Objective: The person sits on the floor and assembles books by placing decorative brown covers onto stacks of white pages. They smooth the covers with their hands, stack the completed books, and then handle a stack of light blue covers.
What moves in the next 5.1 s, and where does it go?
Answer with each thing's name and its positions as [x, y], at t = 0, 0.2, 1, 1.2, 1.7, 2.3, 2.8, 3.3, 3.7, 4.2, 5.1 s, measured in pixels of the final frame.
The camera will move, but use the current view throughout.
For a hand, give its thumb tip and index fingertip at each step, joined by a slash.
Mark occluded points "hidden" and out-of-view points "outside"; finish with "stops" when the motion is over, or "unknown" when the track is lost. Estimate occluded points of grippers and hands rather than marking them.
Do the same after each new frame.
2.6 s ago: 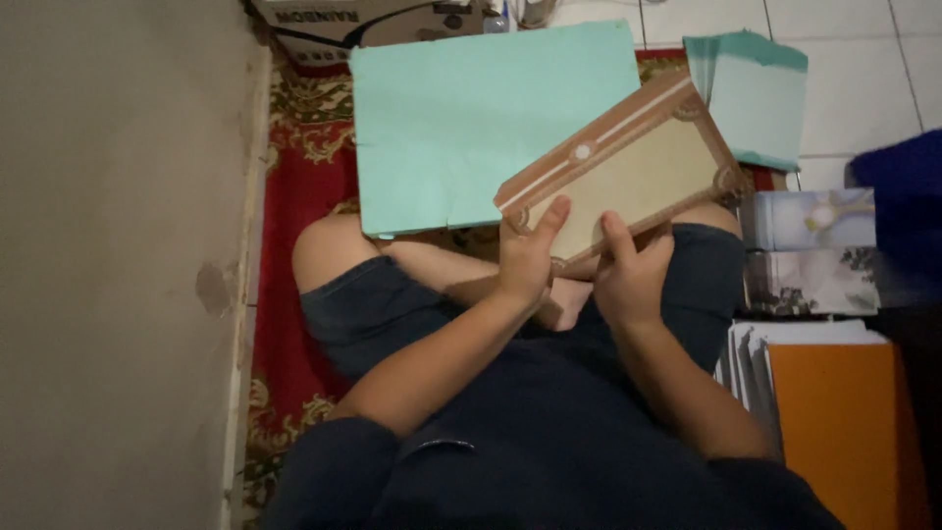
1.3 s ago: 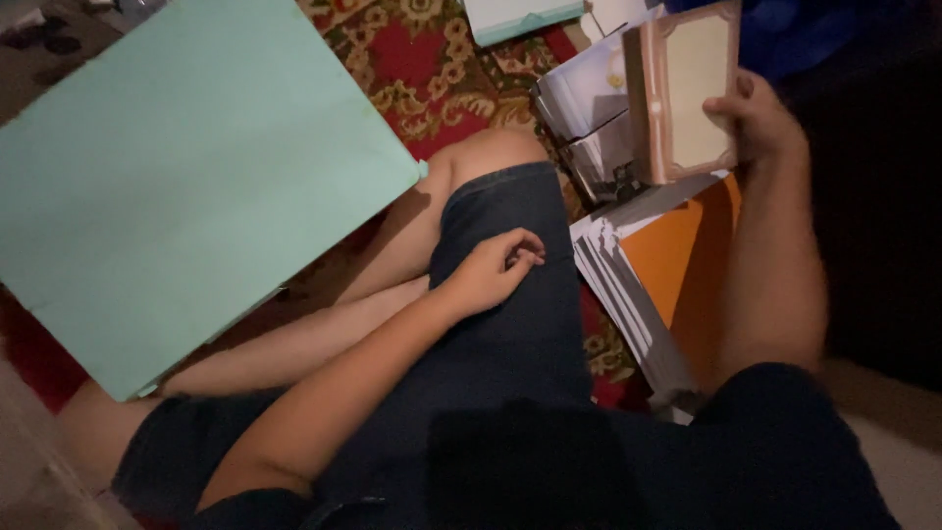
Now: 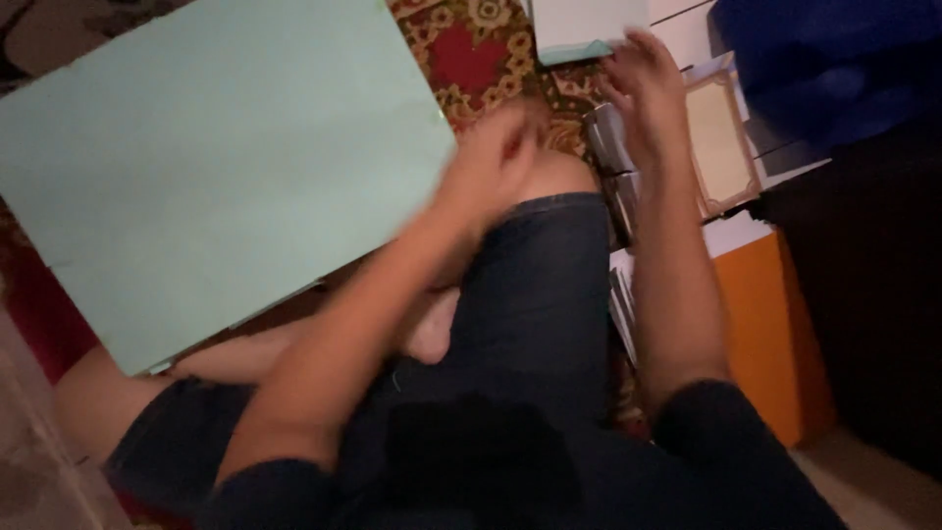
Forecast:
stack of light blue and white covers: [586, 26] [586, 26] outside outside outside outside outside outside outside [214, 193] outside
left hand: [529, 137]/[539, 140] [473, 31]/[476, 34] outside outside outside outside outside outside outside [184, 162]/[209, 158] [182, 330]/[69, 210]
right hand: [613, 65]/[630, 34] [571, 47]/[577, 58] outside outside outside outside/[575, 5] outside outside outside [357, 134]/[385, 112] [409, 158]/[380, 99]

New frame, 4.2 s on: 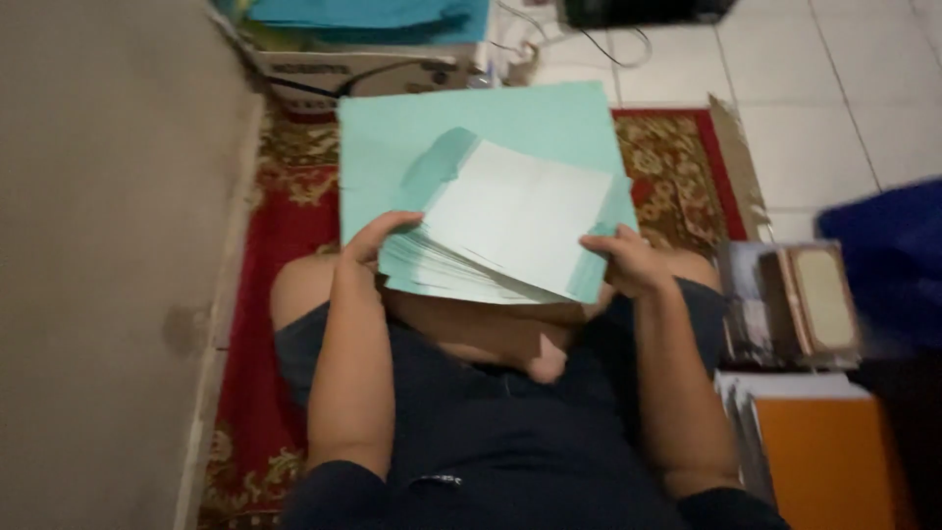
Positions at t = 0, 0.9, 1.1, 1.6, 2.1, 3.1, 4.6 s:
stack of light blue and white covers: [503, 221] [517, 253] [518, 236] [518, 224] [521, 222] [537, 239] [550, 247]
left hand: [407, 207]/[414, 212] [428, 293]/[410, 198] [409, 276]/[394, 194] [415, 252]/[404, 205] [429, 218]/[394, 183] [451, 244]/[443, 221] [454, 237]/[459, 224]
right hand: [565, 229]/[578, 225] [608, 252]/[611, 212] [606, 253]/[607, 218] [585, 253]/[607, 205] [595, 250]/[614, 209] [617, 252]/[625, 222] [621, 262]/[630, 226]

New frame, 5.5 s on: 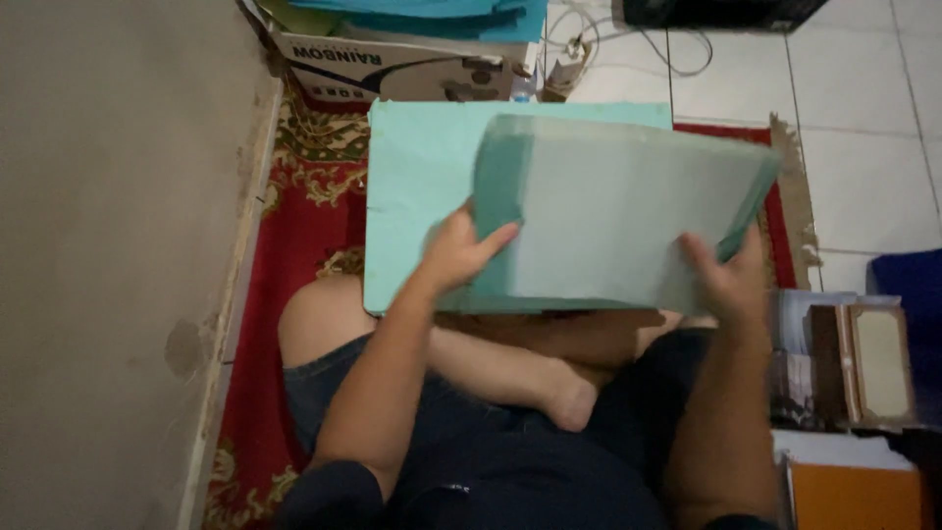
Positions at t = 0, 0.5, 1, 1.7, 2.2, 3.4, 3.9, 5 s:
stack of light blue and white covers: [611, 218] [611, 236] [601, 243] [617, 250] [619, 249] [628, 253] stops
single light blue and cream cover: hidden [616, 236] [607, 245] [623, 251] [635, 249] [611, 251] [601, 245] [601, 248]
left hand: [518, 226]/[499, 210] [554, 224]/[508, 205] [399, 218]/[362, 214] [391, 240]/[343, 223] [643, 260]/[652, 234] [578, 203]/[571, 163] [614, 239]/[632, 208] [610, 241]/[624, 204]
right hand: [679, 237]/[717, 211] [675, 231]/[704, 220] [668, 257]/[696, 236] [688, 249]/[715, 233] [707, 253]/[731, 232] [631, 277]/[637, 238] [635, 229]/[645, 191] [623, 260]/[649, 219]

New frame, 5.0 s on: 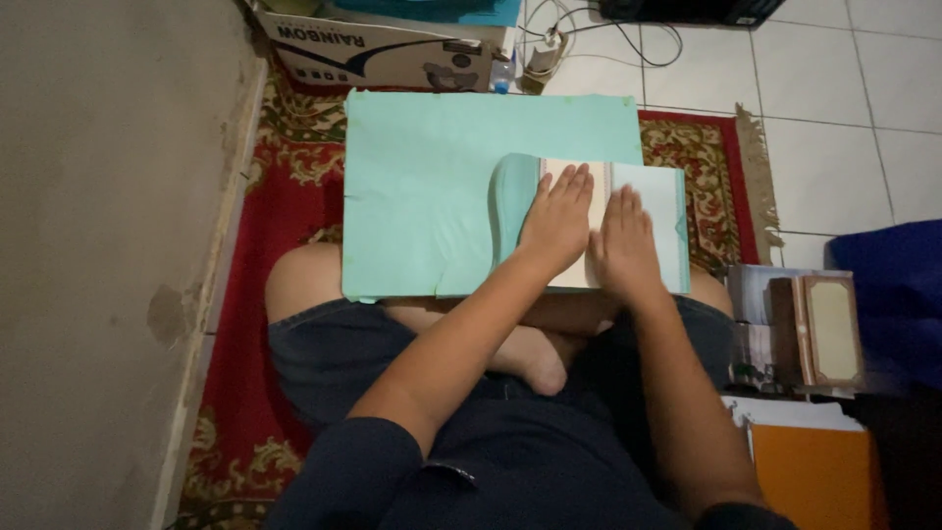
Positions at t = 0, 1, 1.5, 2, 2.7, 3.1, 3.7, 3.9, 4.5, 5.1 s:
single light blue and cream cover: [571, 222] [568, 224] [568, 221] [569, 223] [627, 195] [569, 221] [544, 217] stops
left hand: [578, 214]/[591, 180] [580, 212]/[587, 177] [578, 208]/[586, 175] [572, 208]/[582, 174] [567, 205]/[596, 187] [553, 202]/[541, 160] [567, 212]/[576, 177] [562, 210]/[572, 173] stops
right hand: [591, 233]/[615, 196] [587, 216]/[608, 178] [587, 193]/[606, 157] [596, 279]/[609, 243] [669, 228]/[775, 188] [594, 242]/[602, 223] [576, 239]/[574, 192] [574, 241]/[572, 193] [581, 211]/[574, 164] [583, 206]/[579, 160]

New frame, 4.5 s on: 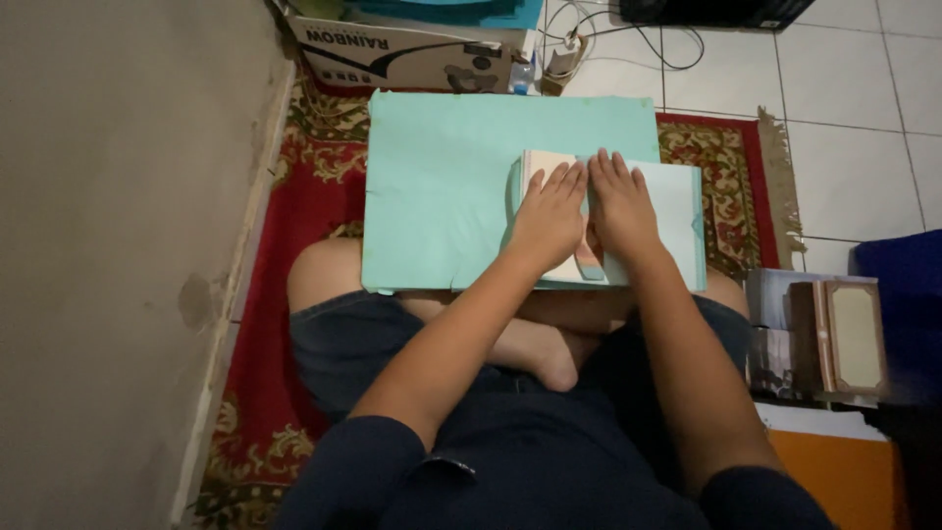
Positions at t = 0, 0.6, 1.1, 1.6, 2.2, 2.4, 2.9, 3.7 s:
left hand: [573, 208]/[585, 171] [576, 209]/[583, 172] [578, 211]/[584, 172] [578, 212]/[581, 175] [569, 205]/[572, 172] [565, 205]/[570, 181] [577, 205]/[604, 195] [589, 205]/[595, 200]
right hand: [595, 207]/[590, 161] [598, 202]/[594, 157] [596, 228]/[588, 182] [595, 267]/[590, 225] [604, 286]/[592, 242] [578, 272]/[590, 240] [617, 238]/[615, 212] [582, 244]/[602, 203]

